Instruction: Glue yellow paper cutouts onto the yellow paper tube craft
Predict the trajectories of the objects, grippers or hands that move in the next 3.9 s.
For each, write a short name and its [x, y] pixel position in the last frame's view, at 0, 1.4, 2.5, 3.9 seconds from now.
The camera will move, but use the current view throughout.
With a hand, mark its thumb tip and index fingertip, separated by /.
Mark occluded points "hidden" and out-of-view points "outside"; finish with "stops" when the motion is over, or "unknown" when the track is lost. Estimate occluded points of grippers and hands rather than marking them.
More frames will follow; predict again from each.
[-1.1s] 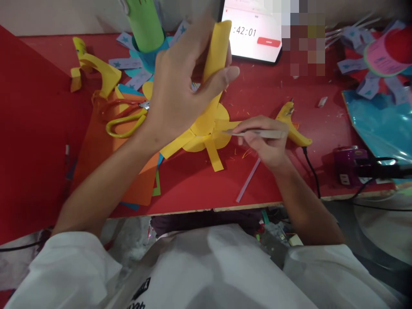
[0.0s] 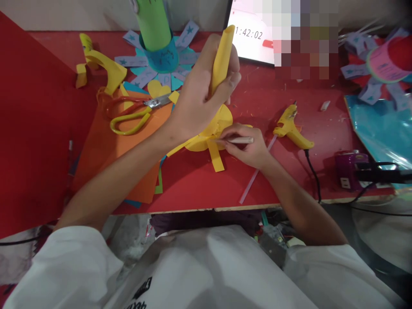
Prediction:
silver marker pen: [236, 141] [243, 139] [241, 141] [270, 141]
left hand: [234, 76]/[232, 79] [239, 79]/[239, 80] [234, 88]/[242, 91] unknown
right hand: [221, 143]/[219, 141] [225, 140]/[227, 142] [224, 146]/[226, 147] [250, 139]/[245, 143]

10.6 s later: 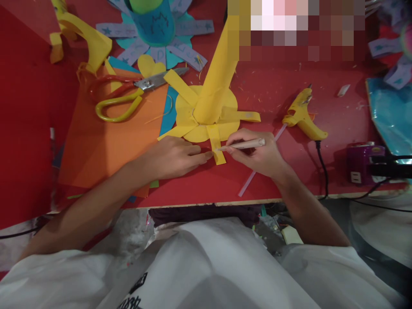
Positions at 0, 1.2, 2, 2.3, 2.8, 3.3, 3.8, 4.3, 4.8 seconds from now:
yellow paper tube craft with round base and strips: [212, 94] [212, 94] [212, 94] [212, 94] [212, 94] [212, 94] [221, 76] [233, 87] [236, 94]
silver marker pen: [242, 145] [242, 149] [244, 145] [244, 145] [252, 142] [302, 115] [314, 109] [301, 120] [273, 129]
left hand: [198, 157]/[209, 154] [197, 156]/[209, 154] [198, 157]/[209, 155] [198, 157]/[209, 155] [196, 156]/[209, 156] [203, 85]/outside outside unknown
right hand: [225, 148]/[225, 148] [226, 151]/[227, 153] [227, 149]/[229, 151] [227, 148]/[228, 151] [231, 145]/[233, 148] [286, 108]/[282, 116] [307, 100]/[299, 111] [284, 113]/[282, 119] [253, 127]/[253, 130]

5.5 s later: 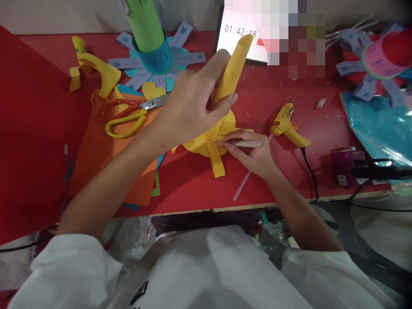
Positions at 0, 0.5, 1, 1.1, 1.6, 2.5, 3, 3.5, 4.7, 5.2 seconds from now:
silver marker pen: [240, 143] [235, 145] [236, 145] [238, 145] [239, 146] [237, 150] [252, 147] [241, 154] [237, 157] [240, 155]
right hand: [226, 144]/[223, 144] [221, 148]/[219, 147] [222, 146]/[220, 146] [223, 146]/[222, 145] [225, 148]/[223, 148] [223, 153]/[221, 152] [235, 145]/[235, 148] [226, 154]/[226, 158] [225, 160]/[225, 162] [226, 155]/[226, 159]

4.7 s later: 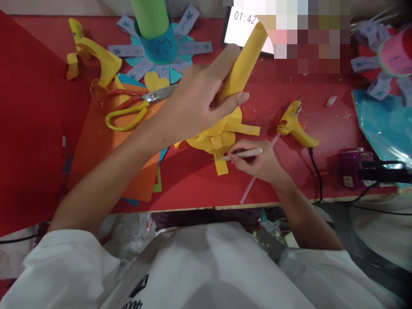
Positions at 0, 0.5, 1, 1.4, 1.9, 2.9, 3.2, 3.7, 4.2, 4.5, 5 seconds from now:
silver marker pen: [243, 154] [246, 152] [244, 153] [246, 153] [243, 158] [264, 162] [259, 168] [245, 166] [245, 166] [247, 165] [245, 170]
left hand: [241, 94]/[239, 70] [241, 95]/[239, 71] [248, 93]/[237, 68] [244, 95]/[237, 69] [244, 93]/[240, 67] [209, 149]/[213, 151] [207, 165]/[214, 165] [207, 167]/[209, 168] [207, 171]/[209, 170] stops
right hand: [229, 157]/[229, 159] [231, 152]/[230, 156] [230, 154]/[229, 157] [232, 153]/[232, 158] [229, 159]/[229, 162] [247, 156]/[244, 162] [244, 163]/[242, 167] [230, 166]/[229, 169] [231, 165]/[230, 169] [233, 164]/[233, 169] [229, 169]/[230, 173]

